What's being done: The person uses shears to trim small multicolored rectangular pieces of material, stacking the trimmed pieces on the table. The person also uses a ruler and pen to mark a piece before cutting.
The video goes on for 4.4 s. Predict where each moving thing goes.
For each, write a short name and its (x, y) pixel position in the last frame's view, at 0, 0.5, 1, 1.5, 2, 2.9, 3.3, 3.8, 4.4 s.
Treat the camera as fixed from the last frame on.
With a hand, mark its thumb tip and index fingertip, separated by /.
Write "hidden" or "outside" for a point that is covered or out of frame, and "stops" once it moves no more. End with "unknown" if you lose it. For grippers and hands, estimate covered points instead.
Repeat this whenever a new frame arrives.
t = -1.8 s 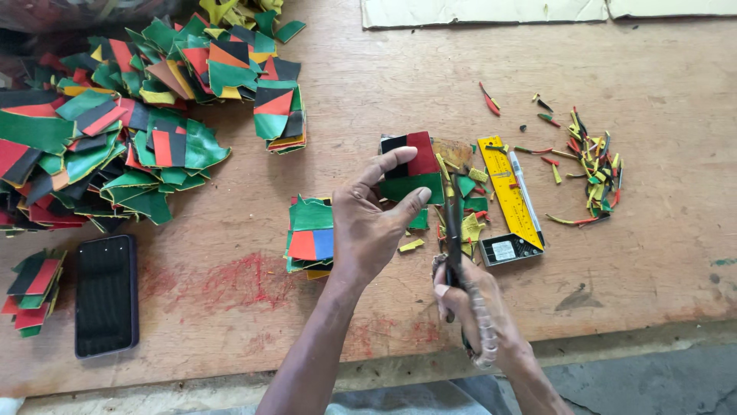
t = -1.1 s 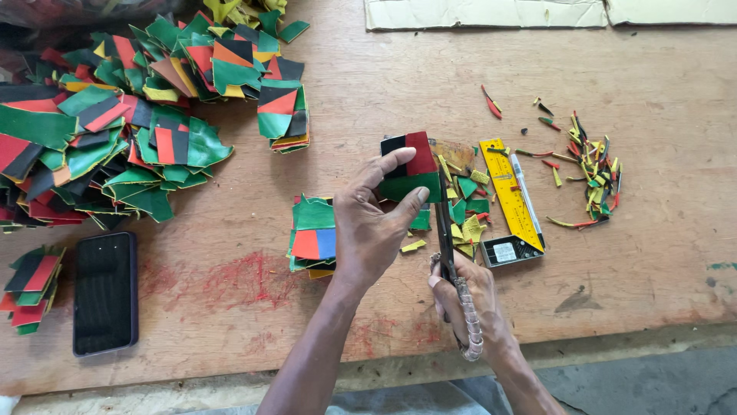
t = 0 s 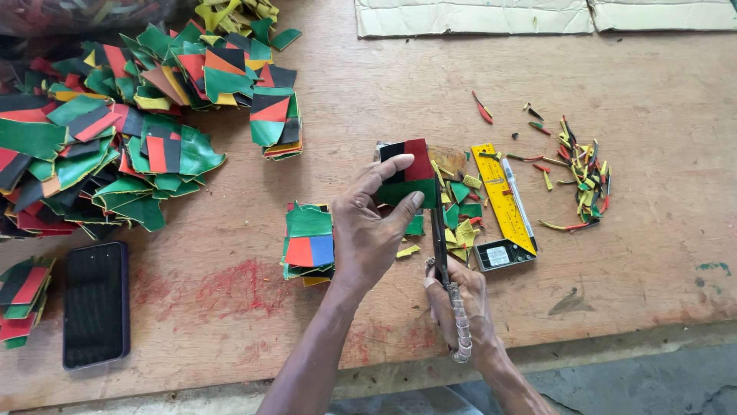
black, red and green patchwork piece: (409, 174) (409, 175) (413, 182) (414, 183) (417, 188) (421, 200) (427, 201) (427, 201) (423, 212)
left hand: (422, 196)/(412, 157) (422, 198)/(414, 158) (428, 206)/(420, 165) (429, 208)/(421, 167) (432, 213)/(424, 172) (435, 225)/(427, 179) (440, 228)/(433, 182) (441, 227)/(435, 181) (427, 211)/(417, 189)
right hand: (426, 277)/(429, 287) (427, 276)/(429, 289) (427, 272)/(428, 278) (429, 272)/(429, 280) (427, 267)/(429, 271) (426, 264)/(430, 273) (434, 257)/(434, 268) (432, 276)/(434, 275) (429, 262)/(431, 276)

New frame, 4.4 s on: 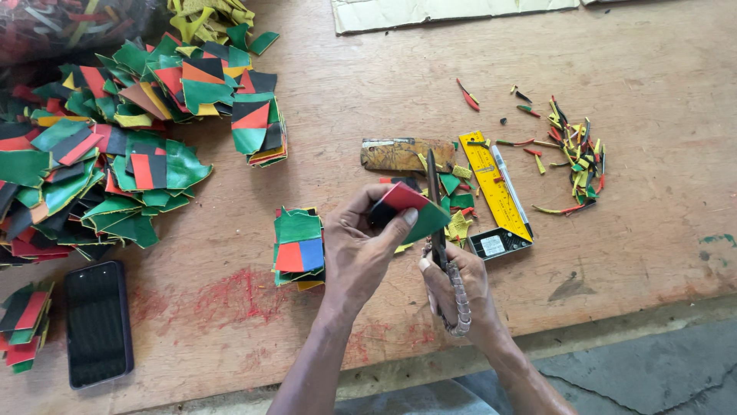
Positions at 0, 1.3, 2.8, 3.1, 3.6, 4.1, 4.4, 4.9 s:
black, red and green patchwork piece: (409, 212) (387, 182) (401, 193) (402, 193) (405, 192) (407, 195) (407, 197) (417, 209)
left hand: (413, 211)/(402, 189) (402, 197)/(385, 156) (416, 209)/(399, 165) (418, 210)/(402, 166) (419, 212)/(403, 167) (423, 215)/(407, 171) (420, 217)/(408, 173) (433, 226)/(419, 183)
right hand: (422, 261)/(425, 275) (419, 282)/(420, 283) (419, 256)/(423, 266) (421, 256)/(425, 270) (417, 258)/(424, 265) (421, 253)/(426, 267) (418, 253)/(425, 265) (427, 253)/(429, 267)

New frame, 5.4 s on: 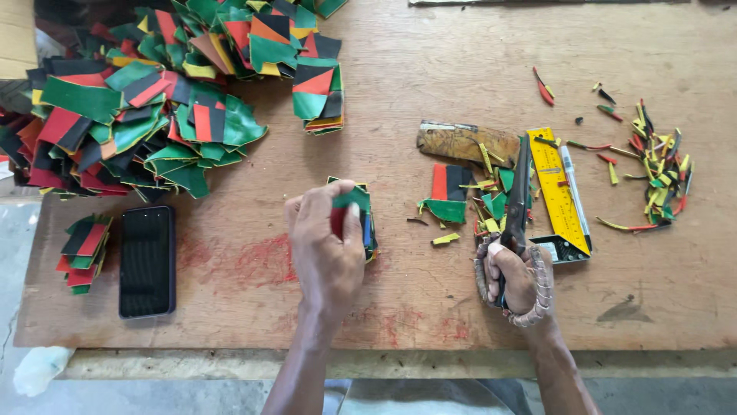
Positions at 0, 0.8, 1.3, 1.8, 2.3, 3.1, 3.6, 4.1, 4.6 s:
large black shears with wrapped handles: (515, 231) (522, 231) (506, 247) (487, 250) stops
red and black striped piece with green end: (448, 194) (464, 188) (470, 171) (458, 163) (458, 162) (459, 164) stops
left hand: (359, 209)/(350, 184) (456, 213)/(446, 181) (469, 190)/(442, 130) (471, 187)/(462, 148) (471, 186)/(460, 146) (472, 188)/(463, 148) stops
right hand: (494, 244)/(490, 261) (501, 245)/(499, 262) (484, 270)/(483, 277) (469, 275)/(469, 277) stops

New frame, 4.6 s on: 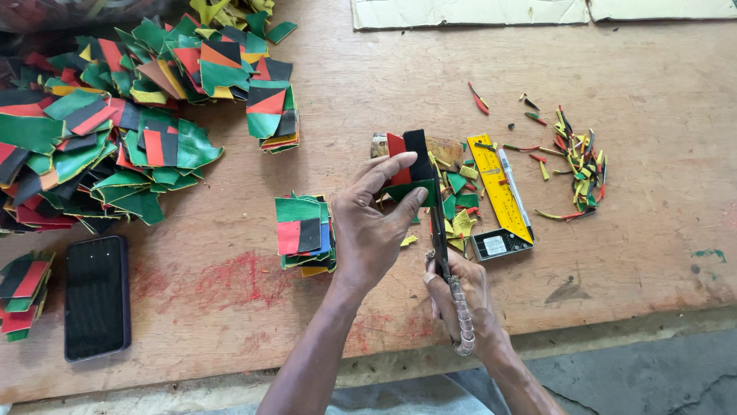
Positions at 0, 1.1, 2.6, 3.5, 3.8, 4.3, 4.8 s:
red and black striped piece with green end: (410, 169) (413, 179) (418, 196) (406, 193) (402, 184) (405, 186) (397, 175)
left hand: (423, 193)/(413, 154) (424, 199)/(417, 165) (429, 217)/(420, 176) (409, 201)/(404, 180) (412, 192)/(405, 164) (420, 198)/(411, 166) (418, 191)/(402, 148)

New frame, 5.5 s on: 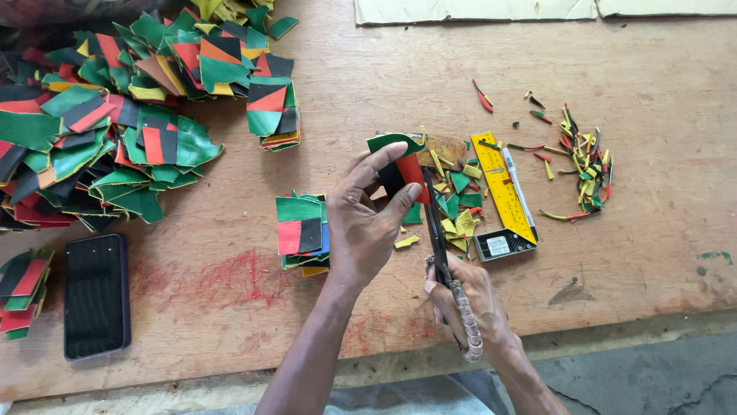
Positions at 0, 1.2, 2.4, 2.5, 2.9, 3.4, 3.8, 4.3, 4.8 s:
large black shears with wrapped handles: (439, 251) (441, 251) (440, 246) (441, 246) (442, 245) (444, 244) (444, 242) (447, 236) (462, 237)
red and black striped piece with green end: (398, 169) (401, 170) (409, 191) (410, 192) (413, 193) (415, 194) (418, 197) (420, 209) (308, 225)
left hand: (420, 189)/(405, 143) (420, 192)/(408, 146) (424, 206)/(415, 166) (426, 207)/(418, 168) (429, 209)/(422, 169) (429, 210)/(423, 170) (433, 216)/(429, 175) (425, 210)/(428, 185) (314, 219)/(296, 183)
right hand: (426, 279)/(432, 287) (427, 280)/(435, 289) (427, 276)/(432, 276) (427, 272)/(434, 272) (428, 266)/(431, 270) (429, 264)/(434, 274) (429, 258)/(431, 263) (435, 259)/(436, 273) (444, 256)/(448, 274)

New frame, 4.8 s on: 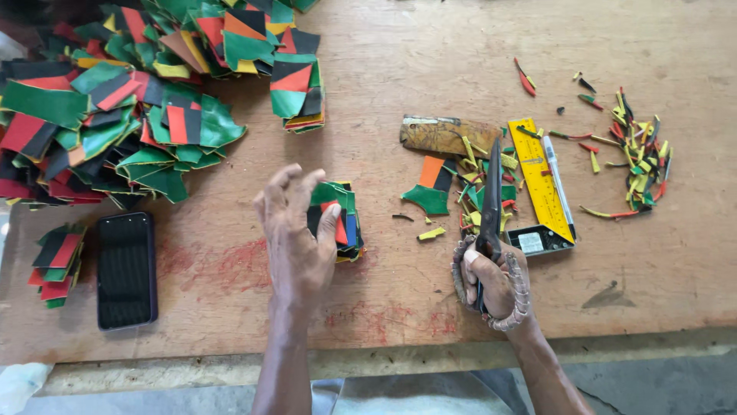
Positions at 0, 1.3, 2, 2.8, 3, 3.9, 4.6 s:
large black shears with wrapped handles: (489, 233) (496, 235) (478, 241) (467, 249) stops
orange, black and green patchwork piece: (431, 186) (442, 178) (428, 157) (439, 170) (431, 171) (430, 173) (438, 175)
left hand: (336, 208)/(319, 171) (446, 194)/(422, 152) (443, 195)/(427, 155) (450, 192)/(439, 154) (447, 190)/(437, 153) (447, 191)/(437, 155) (453, 195)/(444, 157)
right hand: (469, 253)/(473, 271) (474, 256)/(471, 267) (457, 267)/(463, 280) (455, 283)/(455, 283) (448, 276)/(450, 276) (444, 268)/(446, 271) (449, 268)/(450, 281)

